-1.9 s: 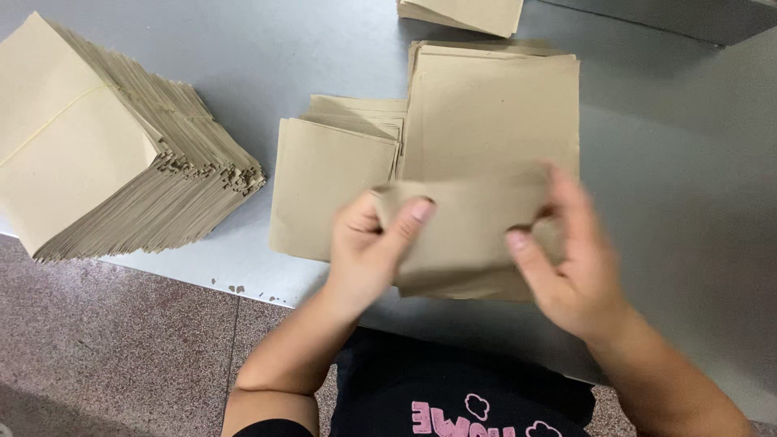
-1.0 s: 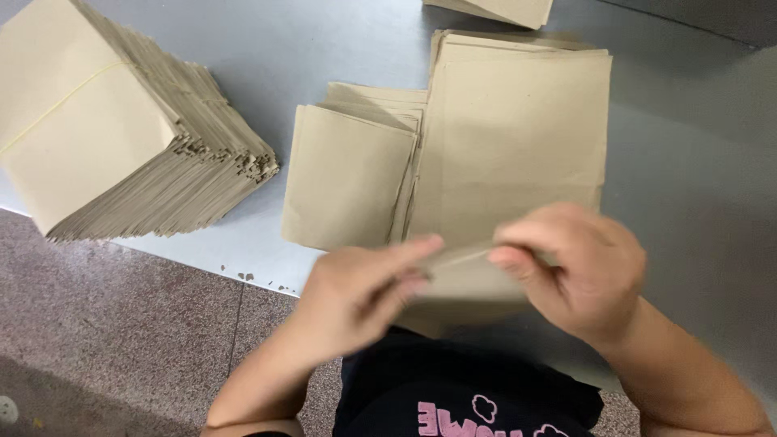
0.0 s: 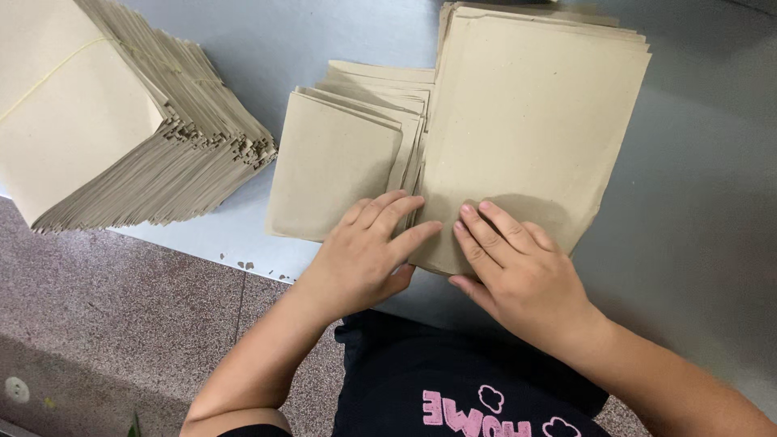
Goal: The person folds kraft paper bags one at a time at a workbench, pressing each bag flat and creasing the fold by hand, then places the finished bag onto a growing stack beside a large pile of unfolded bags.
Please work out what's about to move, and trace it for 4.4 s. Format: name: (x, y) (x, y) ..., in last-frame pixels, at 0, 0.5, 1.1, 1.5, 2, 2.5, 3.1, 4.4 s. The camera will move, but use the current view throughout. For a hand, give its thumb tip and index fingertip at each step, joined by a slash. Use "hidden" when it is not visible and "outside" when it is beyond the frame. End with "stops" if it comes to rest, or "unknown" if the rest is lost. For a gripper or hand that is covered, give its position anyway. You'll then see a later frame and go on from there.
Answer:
kraft paper bag: (529, 148) (529, 148) (529, 148) (504, 199) (581, 233) (544, 160) (503, 201) (493, 318)
left hand: (405, 268)/(435, 223) (417, 272)/(426, 227) (417, 253)/(434, 221) (461, 280)/(386, 134) (462, 182)/(457, 104) (405, 201)/(381, 127) (422, 245)/(425, 236) (484, 298)/(497, 227)
right hand: (457, 278)/(460, 224) (465, 272)/(463, 232) (463, 274)/(460, 234) (532, 283)/(529, 258) (724, 180)/(682, 146) (586, 205)/(590, 159) (604, 185)/(630, 141) (563, 252)/(517, 218)

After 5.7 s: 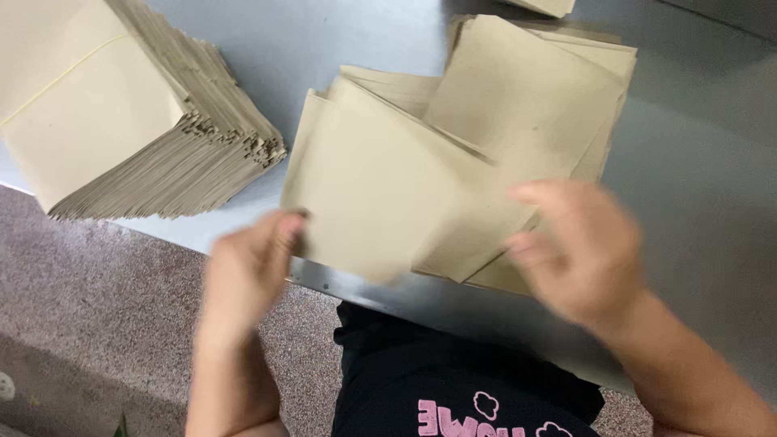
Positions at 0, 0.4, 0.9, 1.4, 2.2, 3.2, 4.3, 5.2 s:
kraft paper bag: (382, 182) (349, 179) stops
kraft paper bag: (522, 140) (524, 148) (521, 160) (521, 152) (527, 225) (498, 226) (325, 135) (506, 320)
kraft paper bag with bent corner: hidden hidden hidden hidden hidden hidden (541, 105) (526, 144)
left hand: (311, 230)/(312, 236) (302, 194)/(264, 165) (425, 270)/(449, 241) (432, 263)/(449, 239) (497, 253)/(515, 194) (425, 170)/(462, 165) (277, 144)/(282, 118) (490, 295)/(484, 292)
right hand: (510, 242)/(524, 214) (464, 290)/(470, 248) (490, 285)/(487, 252) (496, 268)/(497, 252) (571, 217)/(589, 156) (586, 228)/(547, 221) (613, 209)/(612, 205) (516, 261)/(534, 259)

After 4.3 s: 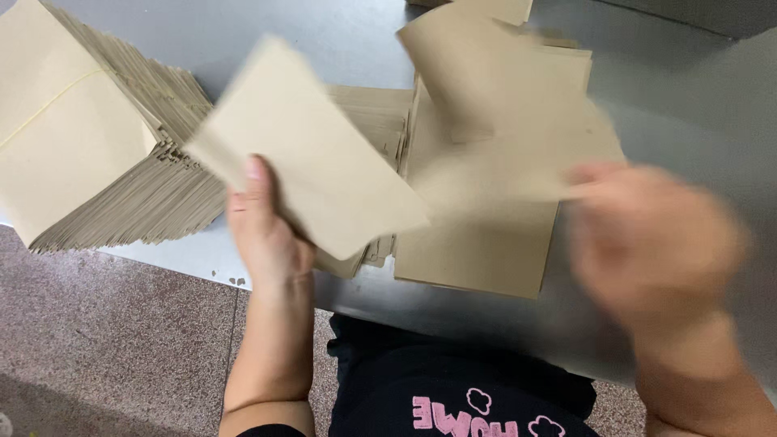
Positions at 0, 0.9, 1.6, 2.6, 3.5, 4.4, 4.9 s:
kraft paper bag: (303, 152) (487, 319) (356, 211) (340, 181) stops
kraft paper bag with bent corner: (510, 109) (496, 148) (496, 148) (496, 148) (497, 149) (445, 205) (468, 223)
left hand: (257, 163)/(262, 138) (475, 296)/(471, 293) (349, 258)/(336, 201) (399, 285)/(417, 261) (398, 272)/(404, 263) (424, 288)/(378, 140) (480, 252)/(446, 183)
right hand: (586, 204)/(584, 200) (497, 261)/(515, 258) (500, 235)/(504, 179) (522, 267)/(505, 226) (560, 256)/(527, 230) (524, 295)/(513, 285) (528, 222)/(531, 180)

